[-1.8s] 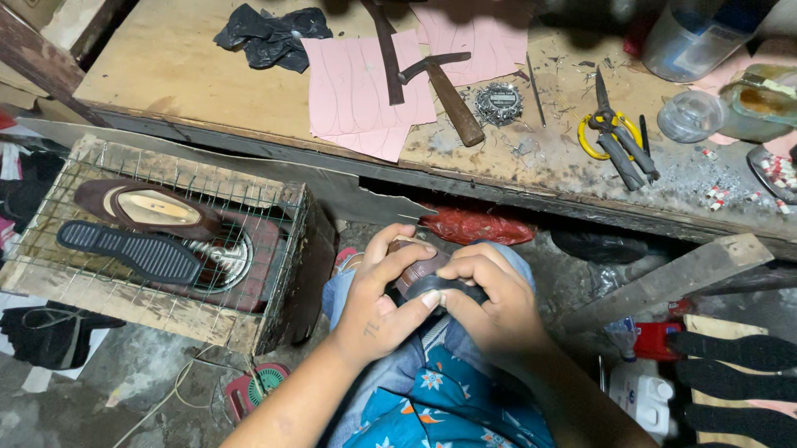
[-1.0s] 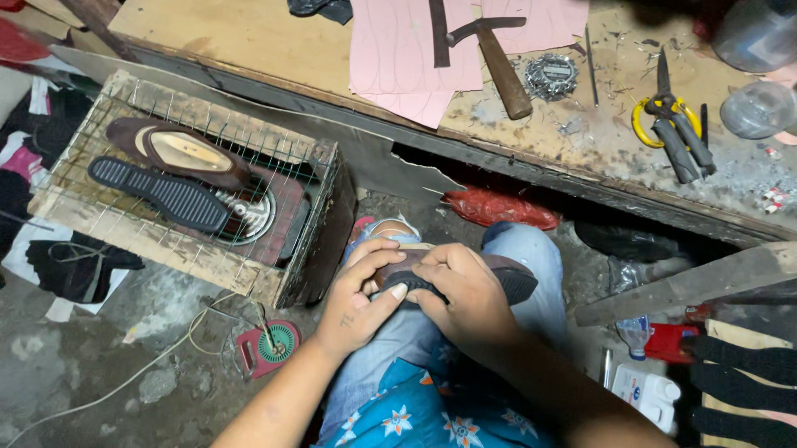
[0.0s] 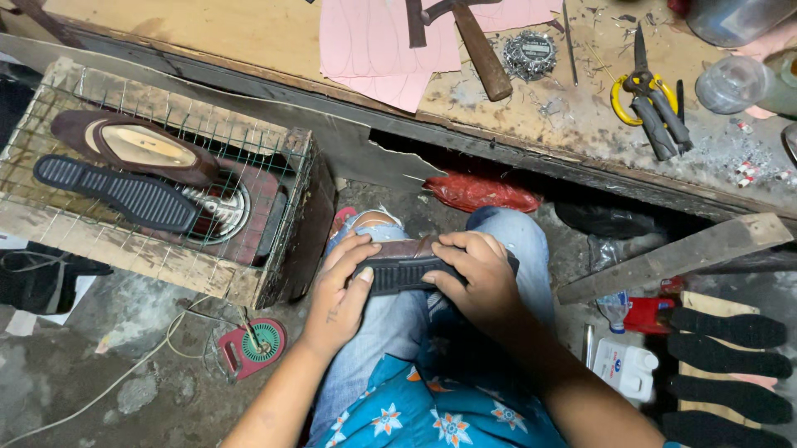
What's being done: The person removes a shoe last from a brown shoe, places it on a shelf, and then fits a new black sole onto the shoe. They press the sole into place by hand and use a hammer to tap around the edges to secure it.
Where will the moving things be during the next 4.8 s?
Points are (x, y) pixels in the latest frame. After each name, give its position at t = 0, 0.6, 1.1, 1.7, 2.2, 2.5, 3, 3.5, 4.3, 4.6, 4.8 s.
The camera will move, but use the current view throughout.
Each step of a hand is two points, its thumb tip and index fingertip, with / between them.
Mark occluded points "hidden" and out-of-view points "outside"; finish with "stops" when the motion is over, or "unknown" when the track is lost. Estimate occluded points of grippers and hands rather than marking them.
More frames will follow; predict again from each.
brown shoe with black sole: (430, 266) (428, 265) (430, 266) (424, 263) (433, 264) (447, 264) (447, 266) stops
left hand: (369, 274)/(376, 251) (382, 279)/(378, 254) (391, 279)/(377, 253) (392, 268)/(379, 248) (444, 273)/(430, 242) (440, 267)/(428, 241) (445, 271)/(434, 244) (480, 291)/(478, 251) (490, 278)/(483, 251) (495, 276)/(483, 253) (494, 269)/(483, 246)
right hand: (430, 279)/(438, 250) (424, 266)/(439, 250) (407, 276)/(412, 259) (451, 275)/(457, 238) (450, 273)/(464, 251) (477, 274)/(485, 245) (474, 271)/(491, 250) (492, 285)/(502, 260) (506, 287)/(520, 265) (505, 282)/(522, 262) (503, 282)/(535, 238)

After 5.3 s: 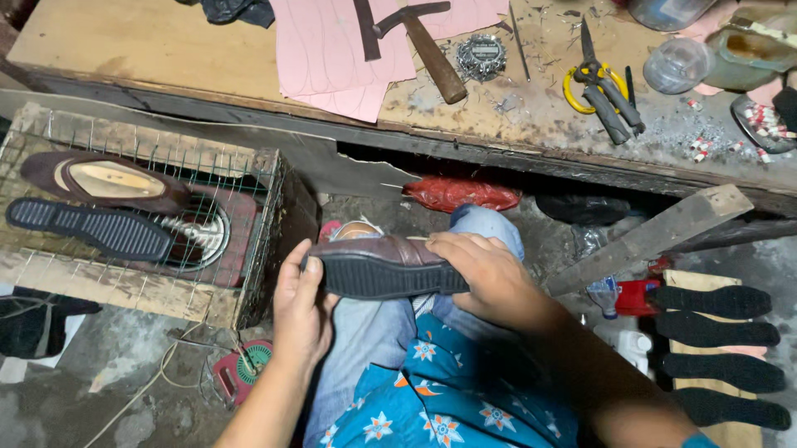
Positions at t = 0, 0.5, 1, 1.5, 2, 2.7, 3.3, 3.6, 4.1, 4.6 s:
brown shoe with black sole: (396, 268) (389, 281) (390, 281) (392, 287) (389, 285) (386, 287) (391, 294) (387, 284) stops
left hand: (313, 257)/(319, 241) (392, 299)/(385, 282) (400, 288)/(393, 268) (409, 295)/(409, 263) (423, 287)/(407, 273) (422, 287)/(409, 271) (428, 299)/(413, 277) (378, 300)/(370, 266) (376, 287)/(367, 278) (379, 287)/(368, 263)
right hand: (456, 296)/(433, 244) (415, 301)/(416, 279) (412, 286)/(420, 272) (433, 295)/(438, 272) (440, 295)/(449, 259) (443, 290)/(452, 259) (440, 309)/(444, 268) (408, 304)/(406, 276) (392, 291)/(398, 281) (389, 290)/(390, 258)

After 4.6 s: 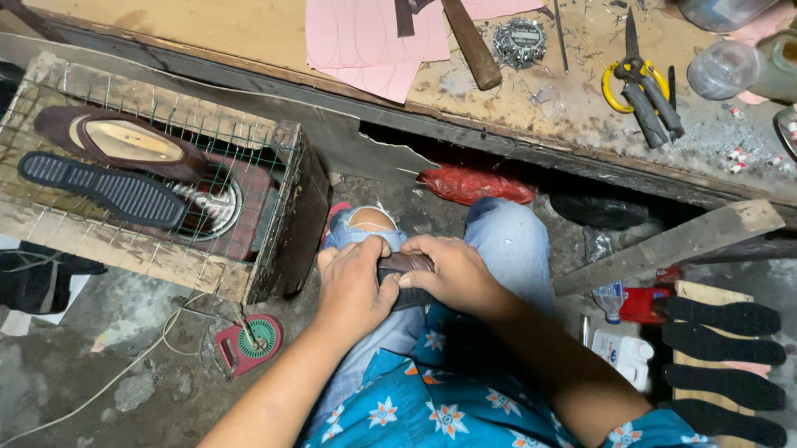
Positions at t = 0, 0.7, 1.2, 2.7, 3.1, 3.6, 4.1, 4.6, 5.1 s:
brown shoe with black sole: (401, 276) (401, 276) (401, 278) (498, 256) (482, 261) (465, 273) (452, 293) (423, 275) (427, 277)
left hand: (394, 279)/(386, 253) (364, 278)/(357, 266) (360, 283)/(341, 249) (496, 273)/(498, 217) (473, 277)/(476, 231) (462, 291)/(455, 238) (445, 298)/(441, 259) (408, 282)/(403, 239) (379, 275)/(381, 256)
right hand: (404, 282)/(406, 250) (383, 286)/(389, 266) (386, 279)/(402, 248) (494, 259)/(511, 243) (474, 267)/(500, 252) (461, 277)/(482, 261) (452, 292)/(465, 267) (423, 283)/(427, 259) (402, 291)/(417, 247)

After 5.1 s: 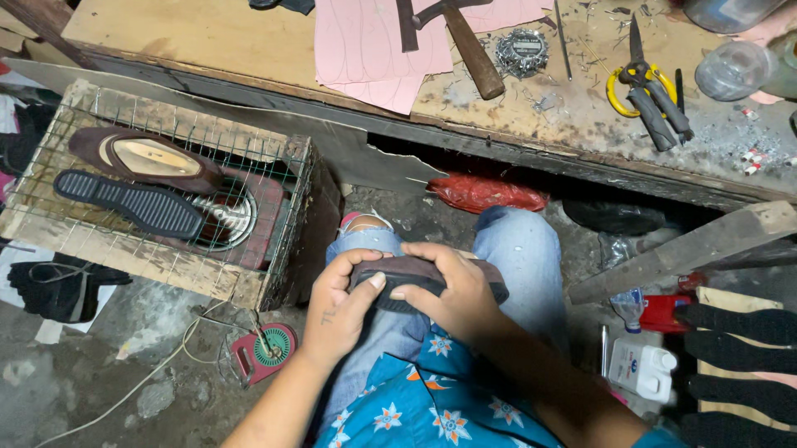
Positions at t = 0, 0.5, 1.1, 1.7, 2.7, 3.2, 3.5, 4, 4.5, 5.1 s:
brown shoe with black sole: (426, 281) (414, 288) (406, 274) (428, 265) (429, 266) (422, 251) (418, 229) (421, 250) (417, 256) (424, 236)
left hand: (379, 280)/(381, 261) (374, 290)/(367, 271) (372, 288)/(336, 230) (376, 314)/(378, 253) (384, 292)/(375, 247) (382, 259)/(371, 227) (350, 207)/(373, 200) (377, 273)/(362, 230) (372, 279)/(366, 247) (368, 241)/(368, 224)
right hand: (401, 295)/(416, 252) (388, 292)/(402, 274) (414, 270)/(410, 238) (490, 258)/(495, 217) (409, 285)/(409, 262) (397, 274)/(394, 232) (398, 255)/(393, 199) (390, 276)/(390, 227) (382, 275)/(384, 260) (437, 121)/(456, 84)

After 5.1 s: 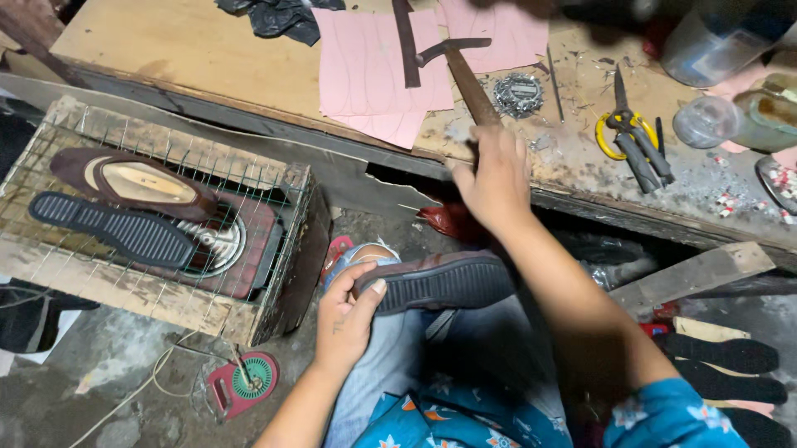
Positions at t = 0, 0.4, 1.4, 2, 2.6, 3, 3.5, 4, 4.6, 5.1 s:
brown shoe with black sole: (436, 283) (439, 273) (443, 283) (444, 289) (447, 289) (447, 291) (444, 291) (454, 299) (391, 342) (382, 327)
hammer with wooden handle: (470, 87) (471, 83) (467, 311) (519, 314) (576, 316) (645, 340) (505, 317) (554, 323) (477, 324) (456, 308)
left hand: (379, 287)/(378, 268) (393, 273)/(387, 257) (395, 271)/(393, 266) (392, 272)/(392, 266) (395, 275)/(394, 270) (394, 274)/(393, 270) (397, 277)/(394, 271) (416, 336)/(393, 270) (367, 296)/(377, 280) (372, 286)/(376, 276)
right hand: (450, 169)/(471, 135) (465, 100)/(498, 89) (482, 336)/(489, 312) (513, 345)/(514, 336) (560, 342)/(556, 339) (592, 347)/(589, 339) (496, 351)/(504, 346) (549, 331)/(541, 312) (448, 339)/(449, 348) (414, 340)/(427, 339)

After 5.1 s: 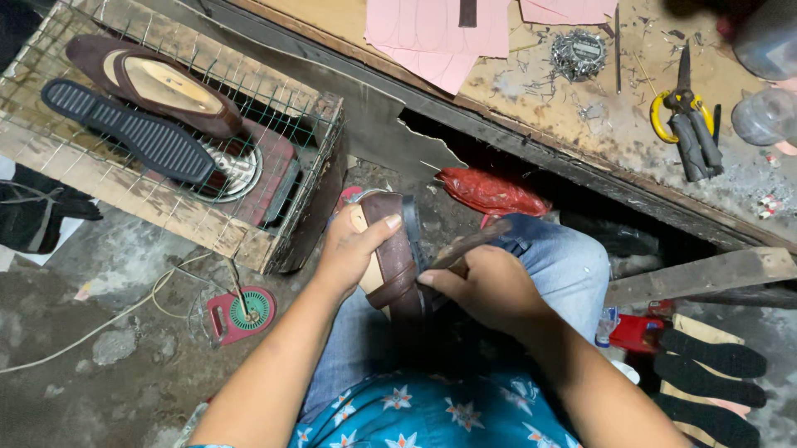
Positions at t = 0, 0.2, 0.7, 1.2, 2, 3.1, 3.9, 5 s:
brown shoe with black sole: (396, 264) (399, 257) (397, 263) (397, 257) (404, 256) (454, 227) (385, 248) (402, 194)
hammer with wooden handle: (471, 259) (468, 260) (477, 266) (473, 226) (487, 220) (515, 256) (479, 308) (462, 259)
left hand: (392, 222)/(396, 213) (398, 218)/(397, 209) (392, 222)/(390, 218) (405, 218)/(395, 197) (415, 215)/(405, 202) (451, 274)/(451, 191) (386, 256)/(364, 228) (393, 210)/(358, 178)
right hand: (428, 280)/(438, 282) (423, 275)/(449, 277) (444, 268)/(447, 268) (427, 245)/(440, 234) (440, 233)/(459, 238) (525, 222)/(526, 236) (444, 319)/(456, 318) (421, 259)/(438, 268)

